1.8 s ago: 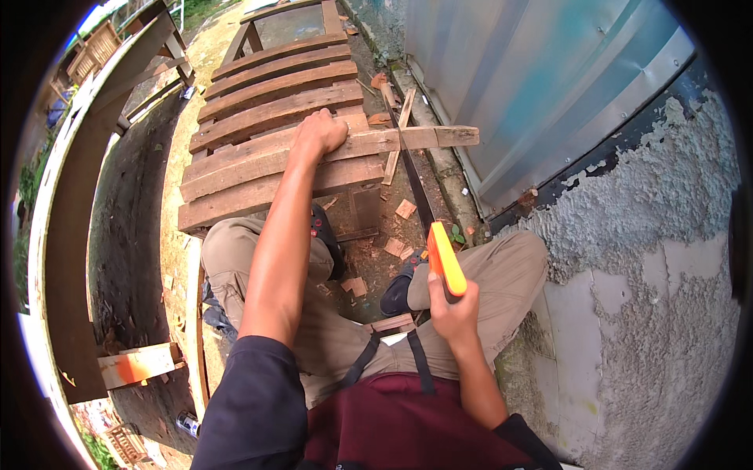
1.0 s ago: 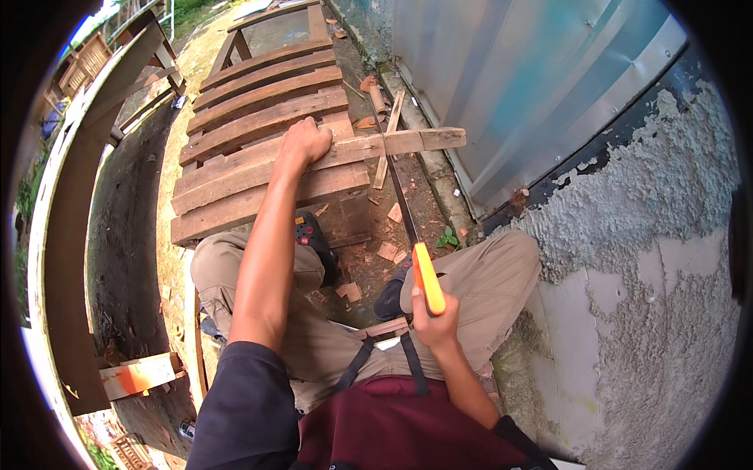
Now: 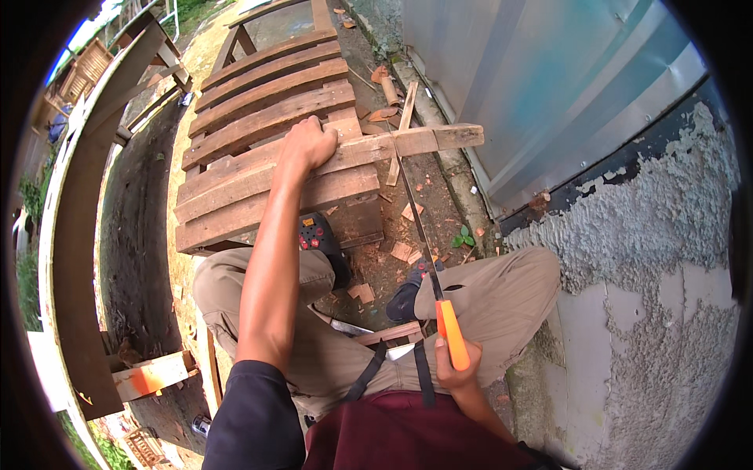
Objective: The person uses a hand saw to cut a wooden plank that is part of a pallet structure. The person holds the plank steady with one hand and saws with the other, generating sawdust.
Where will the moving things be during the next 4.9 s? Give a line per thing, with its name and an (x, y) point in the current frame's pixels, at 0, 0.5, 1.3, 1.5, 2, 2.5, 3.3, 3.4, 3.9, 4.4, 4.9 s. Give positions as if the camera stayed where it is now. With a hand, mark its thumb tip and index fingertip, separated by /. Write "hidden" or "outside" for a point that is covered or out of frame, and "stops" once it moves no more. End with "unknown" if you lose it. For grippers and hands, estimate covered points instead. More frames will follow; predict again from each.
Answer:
hand saw with yellow-orange handle: (438, 291) (410, 179) (404, 155) (409, 173) (406, 161) (415, 182) (397, 134) (399, 132) (450, 268) (422, 181) (424, 212)
left hand: (330, 130)/(315, 127) (330, 124)/(316, 120) (332, 127)/(316, 124) (332, 130)/(317, 128) (331, 127)/(318, 125) (350, 129)/(331, 137) (342, 132)/(327, 138) (344, 131)/(329, 138) (340, 131)/(327, 137) (343, 129)/(328, 130) (338, 135)/(329, 137)
right hand: (436, 337)/(435, 336) (406, 234)/(408, 244) (404, 208)/(405, 217) (404, 222)/(407, 229) (405, 218)/(417, 215) (408, 220)/(408, 222) (397, 173)/(407, 173) (398, 170)/(409, 168) (454, 330)/(455, 322) (420, 233)/(421, 240) (422, 258)/(425, 265)

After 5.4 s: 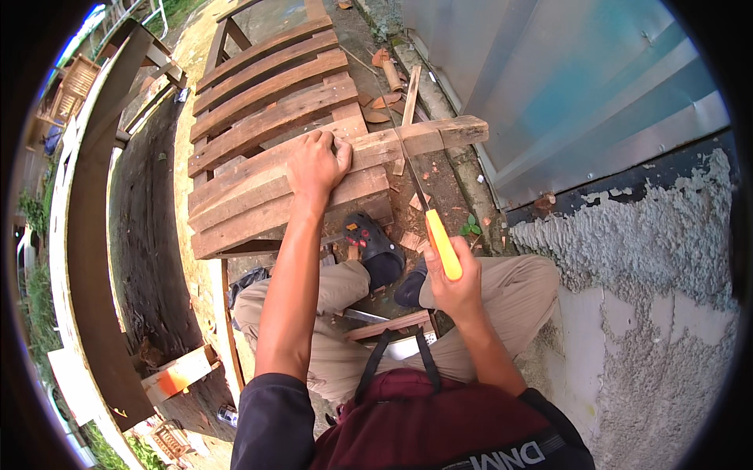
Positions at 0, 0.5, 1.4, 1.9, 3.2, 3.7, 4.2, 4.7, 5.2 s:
hand saw with yellow-orange handle: (428, 210) (424, 211) (469, 270) (452, 266) (422, 208) (428, 228) (429, 240) (433, 230) (455, 305)
left hand: (338, 141)/(330, 144) (345, 140)/(334, 141) (364, 164)/(336, 138) (366, 167)/(335, 136) (339, 139)/(326, 143) (334, 130)/(319, 138) (340, 133)/(330, 138) (359, 138)/(334, 147) (337, 129)/(327, 132)
right hand: (424, 249)/(434, 256) (422, 248)/(425, 248) (463, 320)/(468, 325) (457, 327)/(459, 310) (424, 270)/(435, 273) (429, 274)/(430, 279) (427, 290)/(433, 283) (430, 280)/(436, 277) (451, 349)/(454, 351)

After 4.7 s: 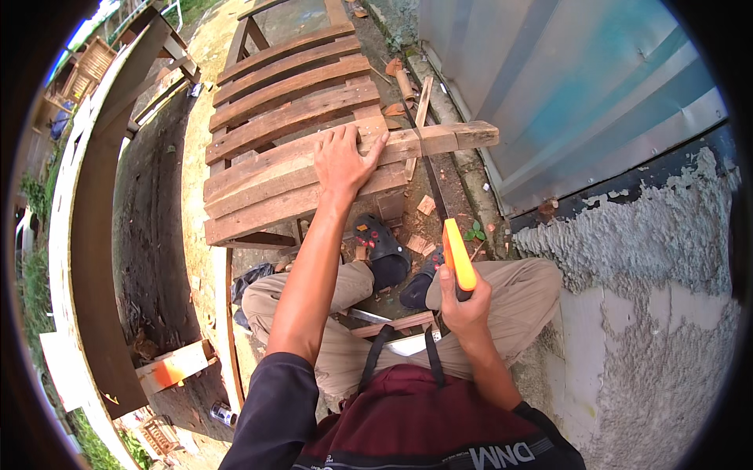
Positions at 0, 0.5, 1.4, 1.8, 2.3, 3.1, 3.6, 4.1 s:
hand saw with yellow-orange handle: (447, 221) (465, 294) (444, 329) (449, 248) (448, 238) (428, 178) (432, 205) (455, 279)
left hand: (379, 135)/(354, 143) (358, 126)/(348, 129) (354, 127)/(341, 131) (355, 129)/(346, 132) (356, 130)/(345, 133) (355, 132)/(344, 134) (361, 138)/(352, 141) (357, 134)/(348, 138)
right hand: (444, 267)/(449, 266) (461, 338)/(463, 340) (444, 374)/(453, 375) (446, 289)/(450, 297) (447, 281)/(450, 286) (427, 229)/(429, 224) (421, 241)/(426, 246) (458, 324)/(458, 325)

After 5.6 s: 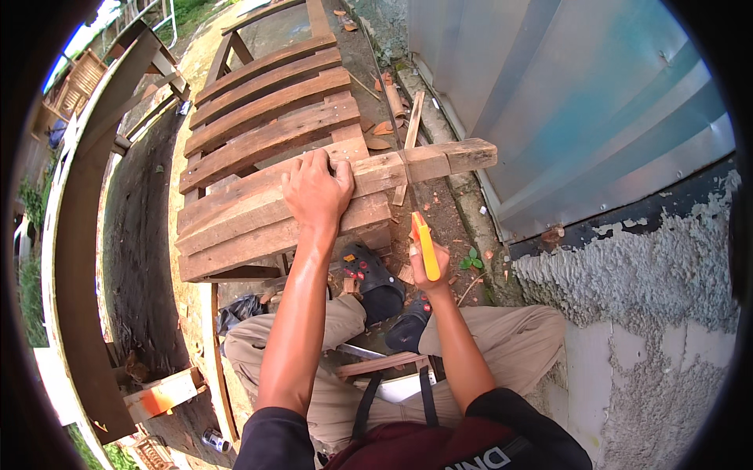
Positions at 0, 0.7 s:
right hand: (411, 247)/(412, 251) (433, 280)/(434, 289)

